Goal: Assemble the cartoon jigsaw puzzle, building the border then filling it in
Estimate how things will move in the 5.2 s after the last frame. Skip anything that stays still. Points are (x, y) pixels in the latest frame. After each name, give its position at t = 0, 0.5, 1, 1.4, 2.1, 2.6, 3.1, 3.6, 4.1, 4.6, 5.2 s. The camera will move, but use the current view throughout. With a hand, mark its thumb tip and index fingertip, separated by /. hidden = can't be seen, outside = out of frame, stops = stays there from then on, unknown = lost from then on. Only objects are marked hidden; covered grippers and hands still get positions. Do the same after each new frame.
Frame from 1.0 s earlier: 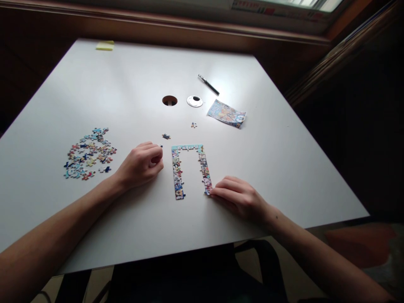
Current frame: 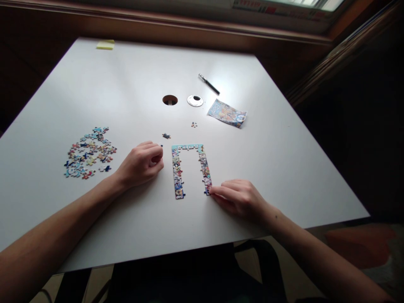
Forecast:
small jigsaw piece: (162, 146) (162, 146) (162, 146) (162, 146) (162, 146) (162, 146) (162, 146) (159, 147) (158, 147) (162, 130) (198, 185)
left hand: (160, 159)/(154, 164) (174, 179)/(170, 163) (179, 197)/(178, 164) (179, 196)/(179, 164) (178, 192)/(180, 162) (178, 192)/(181, 163) (145, 142)/(147, 140) (156, 148)/(159, 146) (155, 148)/(155, 148) (155, 147)/(163, 137) (188, 191)/(192, 190)
right hand: (217, 196)/(212, 195) (213, 187)/(217, 173) (211, 192)/(209, 163) (210, 193)/(209, 166) (209, 192)/(209, 166) (209, 192)/(209, 166) (210, 184)/(212, 164) stops

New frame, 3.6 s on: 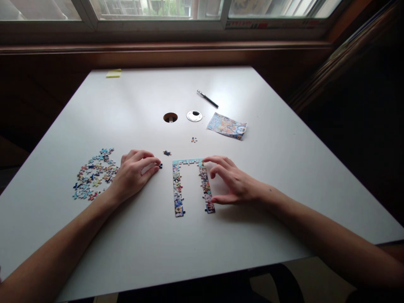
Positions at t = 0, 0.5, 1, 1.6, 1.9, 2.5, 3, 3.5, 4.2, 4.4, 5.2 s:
small jigsaw piece: (160, 166) (158, 166) (160, 152) (197, 206) (200, 202) (207, 211) (208, 211) (208, 210) (206, 210) (206, 210) (201, 211)
left hand: (157, 166)/(160, 164) (156, 167)/(156, 166) (154, 167)/(162, 157) (188, 212)/(192, 212) (191, 209)/(200, 207) (197, 213)/(206, 215) (201, 216)/(209, 213) (201, 214)/(209, 213) (198, 216)/(207, 213) (200, 219)/(207, 212) (166, 157)/(170, 150)
right hand: (212, 202)/(212, 181) (211, 201)/(213, 181) (211, 202)/(213, 182) (212, 203)/(212, 184) (213, 204)/(212, 187) (211, 208)/(210, 189) stops

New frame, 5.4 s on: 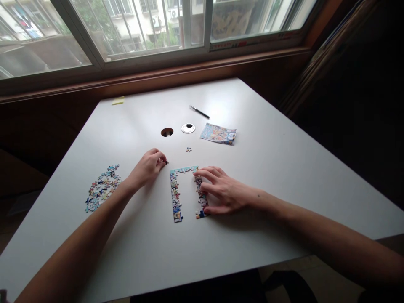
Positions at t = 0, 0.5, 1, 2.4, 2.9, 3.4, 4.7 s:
small dark jigsaw piece: (166, 162) (158, 150) (161, 153) (156, 151) (188, 220) (189, 216) (190, 215)
left hand: (166, 163)/(167, 165) (157, 152)/(156, 149) (161, 157)/(159, 151) (156, 156)/(156, 154) (181, 224)/(192, 230) (183, 217)/(191, 219) (184, 218)/(191, 217)
right hand: (206, 213)/(204, 195) (206, 207)/(205, 195) (206, 205)/(205, 194) (206, 207)/(204, 195) (206, 208)/(204, 201) (208, 218)/(208, 220) (206, 219)/(203, 219)

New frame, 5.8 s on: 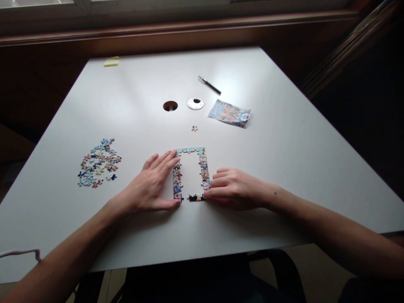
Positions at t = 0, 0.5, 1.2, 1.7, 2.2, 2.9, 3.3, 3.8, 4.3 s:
small jigsaw piece: (194, 128) (194, 128) (193, 129) (194, 126) (192, 125) (182, 169) (186, 182) (183, 197) (181, 201)
left hand: (180, 201)/(183, 159) (180, 200)/(181, 159) (181, 196)/(180, 160) (181, 193)/(181, 160) (181, 189)/(181, 160) (174, 186)/(183, 162) (175, 190)/(183, 164) unknown
right hand: (212, 199)/(207, 200) (217, 170)/(214, 171) (193, 130)/(196, 128) (192, 125)/(194, 123) (190, 123)/(192, 121) (183, 174)/(183, 169) (193, 184)/(187, 183) (191, 199)/(185, 197) (187, 205)/(187, 208)

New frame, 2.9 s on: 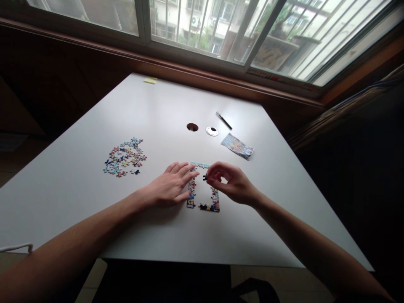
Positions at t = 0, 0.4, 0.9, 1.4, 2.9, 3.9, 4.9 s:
small jigsaw piece: (205, 178) (204, 190) (197, 203) (195, 205) (196, 205) (197, 205) hidden
right hand: (208, 181)/(207, 178) (210, 193)/(207, 190) (204, 206)/(200, 203) (201, 210)/(200, 213) (208, 209)/(205, 211) (208, 209)/(205, 212) (216, 208)/(216, 168)

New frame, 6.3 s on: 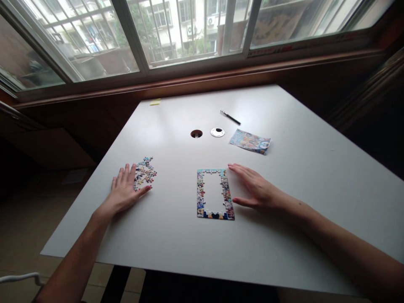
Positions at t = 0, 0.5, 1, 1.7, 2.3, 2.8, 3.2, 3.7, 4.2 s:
assembled jigsaw border: (214, 193) (214, 193) (214, 193) (212, 198) (214, 201) stops
pile of loose jigsaw pieces: (140, 175) (150, 167) (169, 165) (182, 162) stops
left hand: (148, 184)/(134, 163) (163, 173)/(157, 154) (183, 171)/(178, 152) (196, 168)/(191, 150) (189, 163)/(192, 152) (202, 221)/(201, 183) (200, 221)/(202, 185) (177, 171)/(178, 159) (172, 156)/(177, 155)
right hand: (234, 199)/(229, 166) (234, 200)/(229, 167) (232, 201)/(227, 167) (229, 213)/(219, 178) (232, 213)/(221, 177) (234, 224)/(222, 185) (233, 224)/(223, 186) (232, 198)/(229, 178) (191, 170)/(190, 165)

